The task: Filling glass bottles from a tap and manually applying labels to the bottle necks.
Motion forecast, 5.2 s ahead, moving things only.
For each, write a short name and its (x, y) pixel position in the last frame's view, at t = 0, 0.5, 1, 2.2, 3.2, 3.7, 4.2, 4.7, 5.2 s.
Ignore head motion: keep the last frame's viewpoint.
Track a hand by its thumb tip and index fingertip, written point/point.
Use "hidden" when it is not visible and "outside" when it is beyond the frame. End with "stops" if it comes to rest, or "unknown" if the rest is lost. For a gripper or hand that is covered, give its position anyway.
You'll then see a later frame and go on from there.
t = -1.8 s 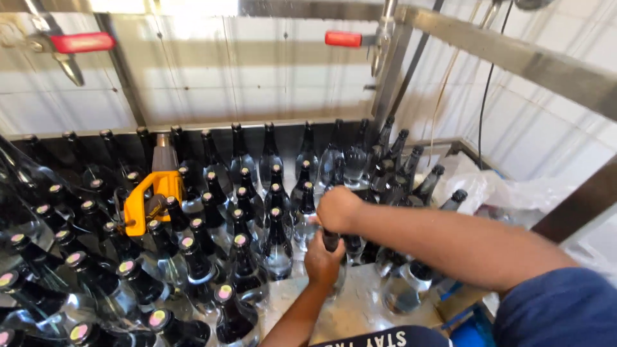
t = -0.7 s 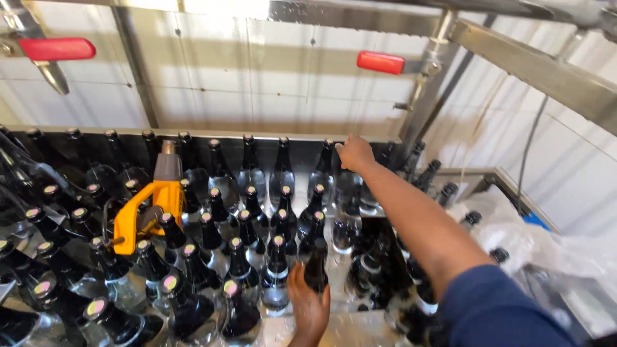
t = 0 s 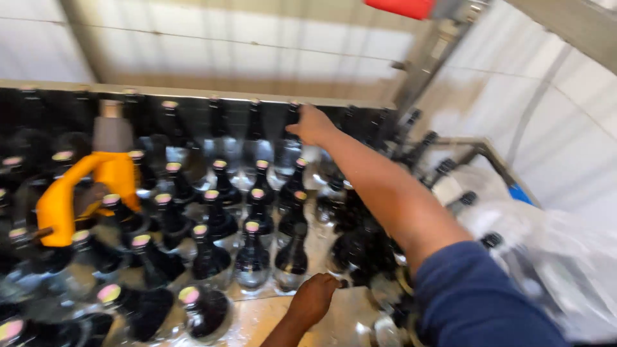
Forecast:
glass bottle with dark neck: (399, 333) (399, 333) (404, 344) (316, 304) (356, 324) (247, 346) (253, 327) stops
glass bottle with dark neck: (347, 253) (347, 253) (347, 253) (347, 253) (347, 253) (347, 253) (347, 253) (342, 257) (352, 279)
left hand: (333, 290)/(337, 285) (358, 291)/(349, 282) (374, 292)/(369, 290) (266, 334)/(265, 315) outside outside/(289, 343) outside/(270, 325) (327, 318)/(331, 305) (302, 294)/(304, 284)
right hand: (287, 129)/(303, 113) (342, 180)/(347, 164) outside/(427, 319) (436, 312)/(417, 294) (455, 278)/(459, 317) (231, 332)/(244, 309) (296, 286)/(303, 288) (342, 222)/(352, 207) (385, 263)/(379, 255)

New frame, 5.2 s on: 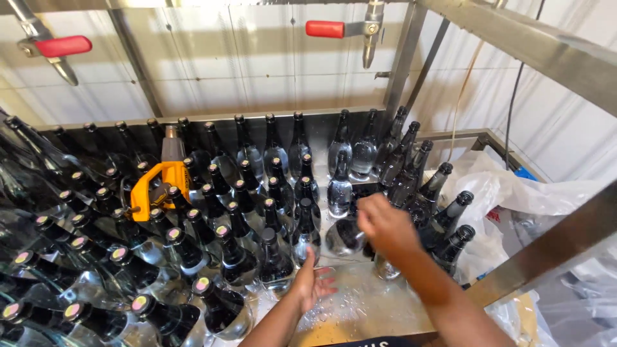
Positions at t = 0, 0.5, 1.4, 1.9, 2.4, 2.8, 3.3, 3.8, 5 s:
glass bottle with dark neck: (347, 234) (334, 218) (297, 262) (274, 318) (267, 308) stops
glass bottle with dark neck: (388, 262) (388, 262) (388, 262) (388, 262) (388, 262) (388, 262) (396, 250) (379, 250) (281, 196)
left hand: (307, 245)/(313, 247) (262, 204)/(276, 190) (261, 328)/(241, 271) (262, 346)/(255, 319) (255, 319)/(264, 289) (263, 323)/(262, 306) (292, 301)/(289, 262) (277, 215)/(278, 205) (229, 206)/(212, 183)
right hand: (364, 210)/(360, 206) (464, 172)/(440, 153) (382, 200)/(385, 221) (261, 297)/(272, 294) (335, 216)/(334, 216) (328, 242)/(330, 235) (403, 206)/(411, 211) (444, 201)/(442, 209) (404, 159)/(387, 153)

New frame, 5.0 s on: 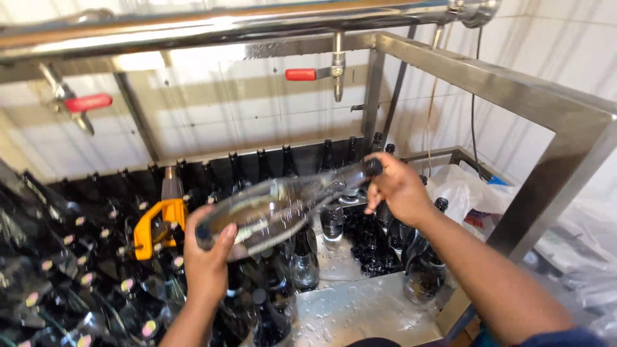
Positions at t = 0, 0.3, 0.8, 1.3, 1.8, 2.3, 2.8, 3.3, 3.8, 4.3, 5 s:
glass bottle with dark neck: (275, 210) (272, 232) (276, 235) (339, 250) (313, 281) (315, 276) stops
glass bottle with dark neck: (332, 218) (332, 218) (332, 218) (332, 218) (332, 218) (332, 218) (329, 214) (331, 206) (284, 193) (256, 203) (337, 255)
left hand: (230, 226)/(215, 210) (218, 241)/(230, 236) (214, 237)/(214, 230) (307, 303)/(326, 306) (291, 282)/(281, 243) (306, 261)/(299, 226) (298, 259)/(290, 228) (273, 221)/(258, 204) (246, 190)/(234, 187) (200, 206)/(199, 201) (299, 329)/(302, 324)
right hand: (373, 171)/(359, 168) (371, 187)/(368, 184) (389, 195)/(377, 188) (405, 163)/(392, 180) (302, 258)/(307, 248) (349, 255)/(348, 258) (318, 186)/(320, 180) (335, 186)/(326, 177) (370, 150)/(353, 148) (352, 148)/(332, 163) (405, 177)/(404, 181)

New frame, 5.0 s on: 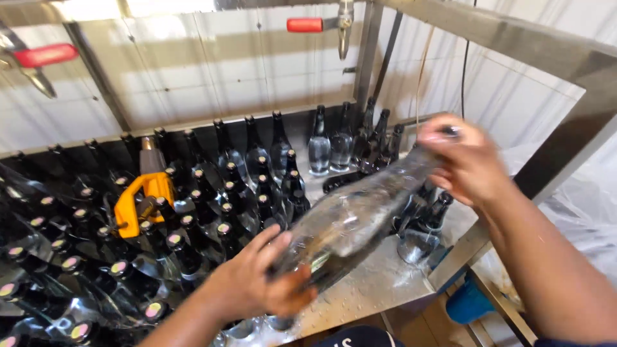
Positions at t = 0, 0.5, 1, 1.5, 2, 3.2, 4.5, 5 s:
glass bottle with dark neck: (352, 222) (336, 285) hidden hidden hidden (321, 264) stops
glass bottle with dark neck: (319, 147) (319, 147) (319, 147) (319, 147) (319, 147) (326, 130) (346, 174) (394, 111)
left hand: (309, 295)/(315, 291) (310, 273)/(311, 211) (323, 235)/(319, 218) (318, 235)/(320, 224) (316, 229)/(323, 214) (240, 160)/(255, 163) (311, 225)/(276, 185) (316, 194)/(305, 155)
right hand: (418, 141)/(415, 145) (319, 272)/(328, 266) (322, 184)/(324, 190) (321, 189)/(318, 192) (322, 98)/(320, 98) (405, 100)/(396, 91) (363, 123)/(369, 140) (406, 93)/(415, 96)

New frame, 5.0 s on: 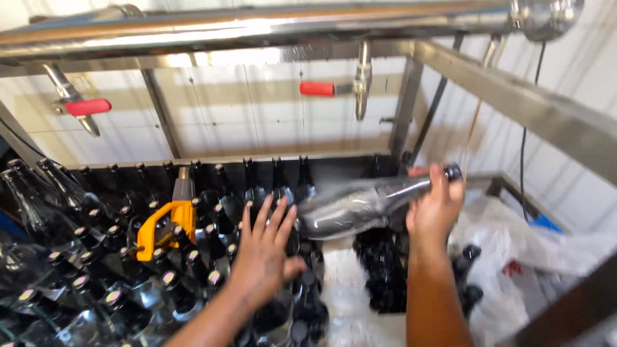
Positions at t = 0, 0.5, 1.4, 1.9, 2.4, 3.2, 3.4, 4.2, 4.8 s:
glass bottle with dark neck: (357, 207) (333, 199) (331, 191) stops
glass bottle with dark neck: (413, 208) (413, 208) (413, 208) (413, 208) (421, 332) (399, 314) (352, 250) (322, 230) (322, 233)
left hand: (304, 258)/(300, 216) (338, 315)/(316, 251) (326, 299)/(311, 252) (331, 300)/(318, 251) (337, 298)/(327, 246) (313, 266)/(296, 227) (290, 208)/(306, 212) (277, 217)/(279, 208) (267, 216)/(268, 210)
right hand: (422, 164)/(434, 167) (330, 176)/(337, 170) (353, 270)/(350, 268) (368, 296)/(364, 297) (443, 278)/(445, 271) (428, 272)/(432, 265) (473, 259)/(479, 255) (401, 248)/(388, 246) (404, 241)/(392, 230)

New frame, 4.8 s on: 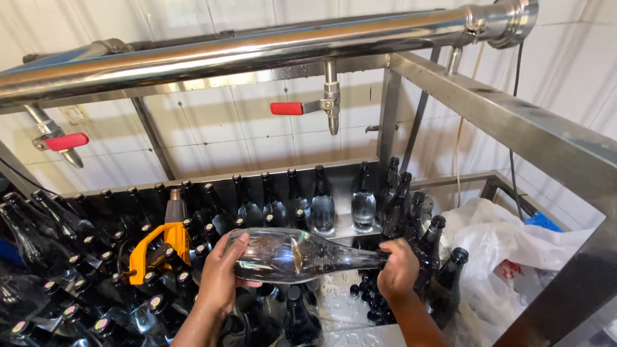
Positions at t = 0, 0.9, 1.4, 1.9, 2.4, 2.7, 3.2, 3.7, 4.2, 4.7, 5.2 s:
glass bottle with dark neck: (294, 255) (361, 308) (351, 249) (327, 237) stops
glass bottle with dark neck: (363, 203) (363, 203) (363, 203) (363, 203) (363, 203) (363, 203) (363, 205) (349, 240) (271, 238) (261, 250) (335, 292)
left hand: (246, 239)/(249, 232) (337, 333)/(343, 327) (329, 300)/(313, 265) (329, 314)/(316, 265) (322, 319)/(314, 270) (325, 315)/(317, 270) (323, 307)/(310, 260) (268, 217)/(277, 234) (225, 225)/(228, 222) (220, 239)/(216, 226) outside/(303, 306)
right hand: (389, 252)/(377, 241) (382, 246)/(375, 262) (339, 219)/(346, 210) (336, 248)/(351, 228) (366, 262)/(363, 266) (366, 166)/(370, 163) (362, 177)/(367, 179) (419, 195)/(412, 188) (387, 231)/(375, 211) (370, 227)/(355, 240) (383, 257)/(377, 269)

